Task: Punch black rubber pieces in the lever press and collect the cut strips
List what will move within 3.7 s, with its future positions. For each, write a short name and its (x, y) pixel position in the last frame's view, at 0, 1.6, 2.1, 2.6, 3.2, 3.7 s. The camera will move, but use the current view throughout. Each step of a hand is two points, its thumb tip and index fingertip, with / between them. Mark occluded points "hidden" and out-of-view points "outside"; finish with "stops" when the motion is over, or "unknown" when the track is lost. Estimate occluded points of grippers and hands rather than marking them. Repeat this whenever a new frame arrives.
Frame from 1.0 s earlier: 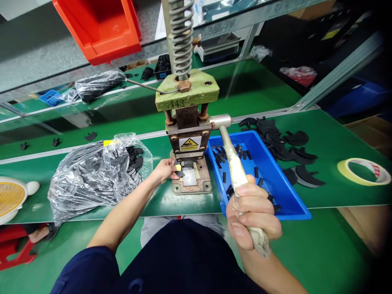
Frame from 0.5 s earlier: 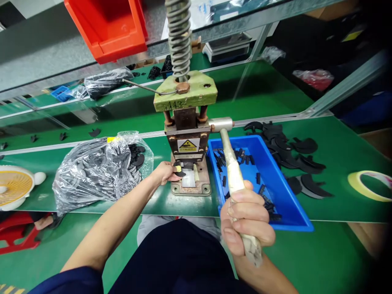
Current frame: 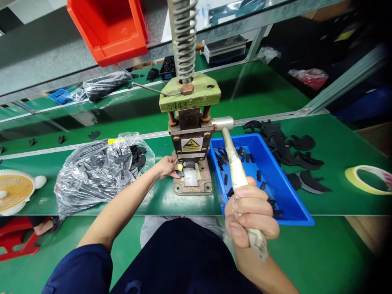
black crescent rubber piece: hidden (161, 166) (173, 171) (184, 172) stops
left hand: (183, 169)/(180, 167) (159, 166)/(160, 163) (173, 166)/(171, 162) (184, 169)/(181, 165) (191, 165)/(188, 162) (183, 165)/(179, 160)

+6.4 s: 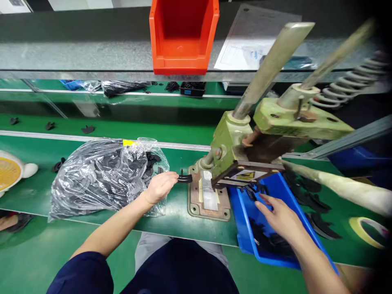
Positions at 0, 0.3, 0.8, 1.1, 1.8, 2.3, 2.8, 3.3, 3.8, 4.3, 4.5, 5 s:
tape-wrapped press lever: (340, 186) (340, 186) (340, 186) (340, 186) (340, 186) (340, 186) (340, 186) (340, 186) (340, 186) (333, 238) (297, 223) (297, 224)
black crescent rubber piece: (184, 178) (176, 155) (162, 149) (153, 145) (133, 136) stops
small black strip: hidden hidden hidden hidden (217, 227) (214, 234) (212, 225) (206, 187) (211, 187) (209, 187) (207, 188) hidden
left hand: (174, 182)/(178, 184) (171, 159)/(174, 158) unknown
right hand: (255, 200)/(256, 196) (245, 201)/(242, 195) unknown

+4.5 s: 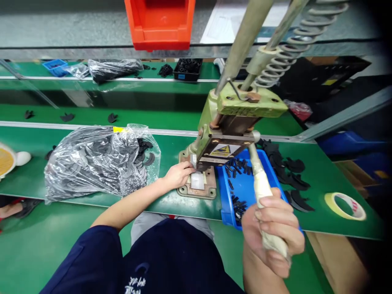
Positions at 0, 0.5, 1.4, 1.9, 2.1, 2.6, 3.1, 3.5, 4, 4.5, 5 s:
black crescent rubber piece: hidden (152, 158) (182, 171) (189, 173) (189, 173) (189, 174) (188, 172) (189, 173) (187, 170) stops
left hand: (187, 174)/(197, 172) (152, 162)/(150, 160) (187, 167)/(179, 163) (196, 170)/(186, 165) (195, 170)/(187, 166) (191, 173)/(189, 170) (190, 167)/(188, 163) (192, 173)/(189, 168) (153, 164)/(154, 161) (151, 176)/(150, 173) (157, 168)/(157, 166)
right hand: (274, 249)/(263, 234) (274, 248)/(262, 234) (267, 243)/(266, 235) (264, 239)/(269, 234) (263, 239)/(268, 234) (260, 240)/(267, 233) (264, 240)/(268, 235) (266, 241)/(265, 233) (264, 241)/(264, 236) (269, 241)/(265, 235) (265, 240)/(263, 233)

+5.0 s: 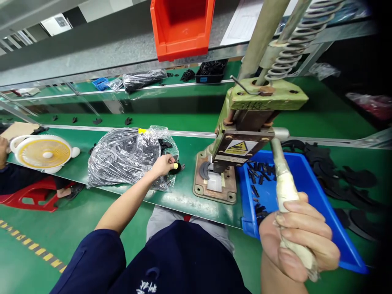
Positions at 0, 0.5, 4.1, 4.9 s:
tape-wrapped press lever: (287, 193) (287, 193) (286, 189) outside
black crescent rubber piece: (175, 168) (169, 168) (207, 174) hidden
left hand: (173, 167)/(174, 165) (169, 165)/(168, 160) (208, 171)/(207, 165) (205, 185)/(207, 175)
right hand: (284, 245)/(285, 240) (285, 246)/(285, 240) (291, 251)/(291, 239) (218, 190)/(213, 189)

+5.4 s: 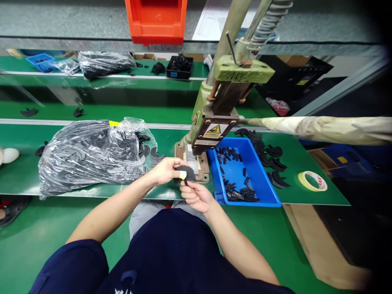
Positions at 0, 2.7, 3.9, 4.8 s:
black crescent rubber piece: (187, 173) (108, 109) stops
left hand: (187, 176)/(190, 169) (129, 122)/(130, 120) (197, 177)/(194, 177) (192, 183)/(193, 183)

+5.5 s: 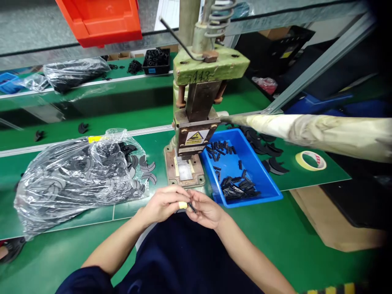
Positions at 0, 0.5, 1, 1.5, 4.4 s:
tape-wrapped press lever: (309, 131) (309, 131) (309, 131) (324, 134) hidden
small black strip: (192, 207) (180, 163) (182, 160) hidden hidden
left hand: (186, 205)/(192, 203) (177, 164)/(178, 165) (179, 165)/(179, 164) (180, 167)/(181, 166) (177, 166)/(173, 162)
right hand: (192, 203)/(188, 199) (203, 201)/(200, 204) (226, 197)/(219, 199) unknown

